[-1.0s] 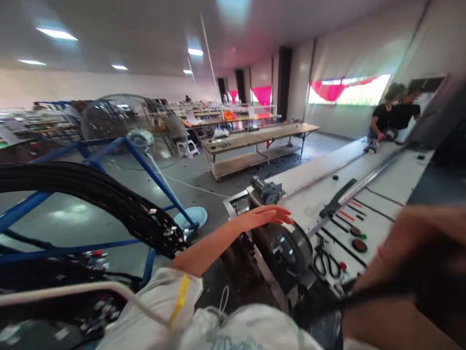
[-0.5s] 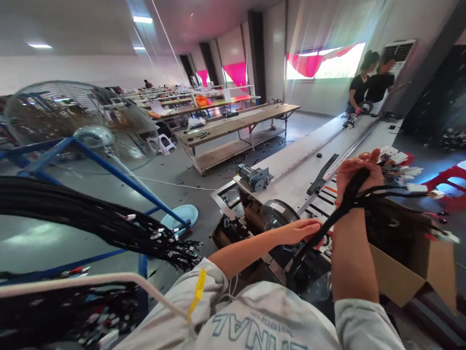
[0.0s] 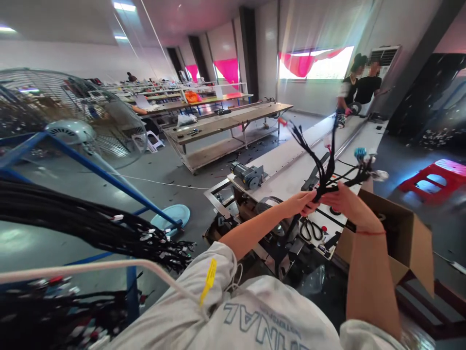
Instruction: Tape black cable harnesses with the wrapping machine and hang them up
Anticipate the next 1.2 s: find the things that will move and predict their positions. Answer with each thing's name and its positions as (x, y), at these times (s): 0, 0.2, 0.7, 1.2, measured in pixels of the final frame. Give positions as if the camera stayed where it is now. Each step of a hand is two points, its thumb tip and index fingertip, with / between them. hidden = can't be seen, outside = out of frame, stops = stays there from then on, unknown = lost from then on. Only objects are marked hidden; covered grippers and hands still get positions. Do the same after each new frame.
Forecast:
black cable harness with connectors: (317, 194) (315, 209) (308, 210) (259, 245)
left hand: (320, 192)/(319, 206) (322, 202)/(320, 217) (300, 221)/(299, 225) (241, 246)/(231, 255)

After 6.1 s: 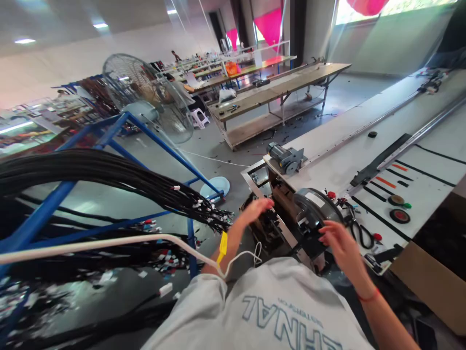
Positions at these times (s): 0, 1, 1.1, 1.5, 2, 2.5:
black cable harness with connectors: (315, 227) (298, 212) (297, 211) (296, 215) stops
left hand: (277, 207)/(280, 215) (296, 208)/(293, 219) (295, 207)/(293, 218) (293, 210)/(292, 222) (289, 215)/(293, 224) (290, 219)/(294, 227)
right hand: (319, 235)/(316, 229) (333, 207)/(330, 212) (319, 215)/(314, 212) (299, 218)/(300, 219) (299, 218)/(303, 219) (299, 222)/(303, 219)

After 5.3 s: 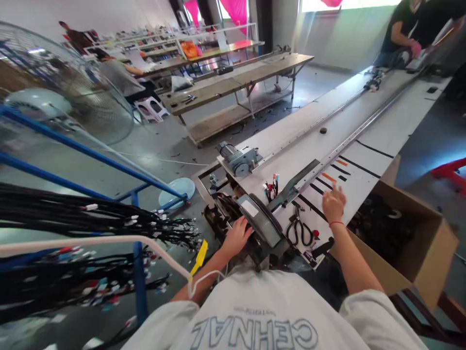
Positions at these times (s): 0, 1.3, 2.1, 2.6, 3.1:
black cable harness with connectors: (265, 210) (243, 234) (238, 235) (236, 235) (232, 242)
left hand: (253, 226)/(252, 219) (238, 249)/(232, 252) (229, 244)/(225, 259) (228, 247)/(226, 259) (221, 257)/(221, 264)
right hand: (324, 193)/(323, 190) (319, 232)/(339, 240) (318, 229)/(339, 237) (319, 230)/(338, 232) (316, 229)/(336, 234)

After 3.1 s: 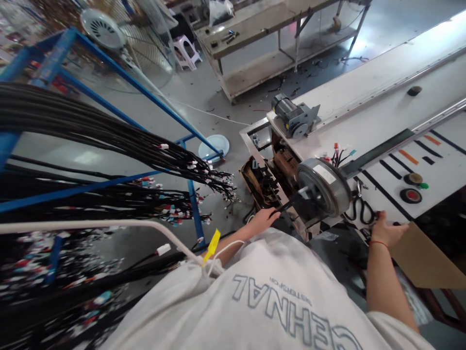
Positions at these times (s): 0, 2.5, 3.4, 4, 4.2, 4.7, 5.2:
black cable harness with connectors: (290, 203) (302, 202) (296, 199) (344, 177) (342, 176) (343, 167) (347, 165)
left hand: (280, 214)/(278, 220) (293, 207)/(288, 218) (289, 213)/(285, 215) (294, 215)/(289, 215) (290, 215)/(287, 215) (287, 190)/(287, 179) (307, 216)/(303, 208)

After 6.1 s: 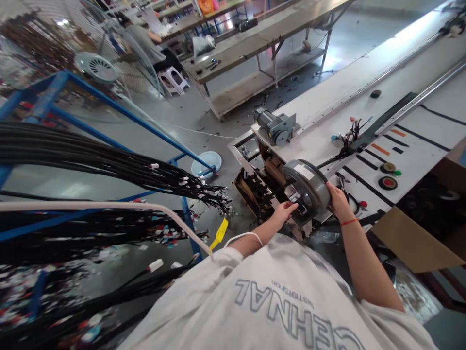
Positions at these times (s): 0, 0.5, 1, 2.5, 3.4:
black cable harness with connectors: (328, 161) (339, 158) (337, 160) (330, 161) (332, 161)
left hand: (300, 202)/(294, 205) (308, 212)/(309, 213) (294, 188)/(295, 189) (294, 193)/(295, 206) (298, 202)/(291, 201)
right hand: (326, 183)/(320, 188) (329, 184)/(320, 189) (329, 195)/(327, 192) (309, 223)/(301, 222) (303, 221)/(298, 211)

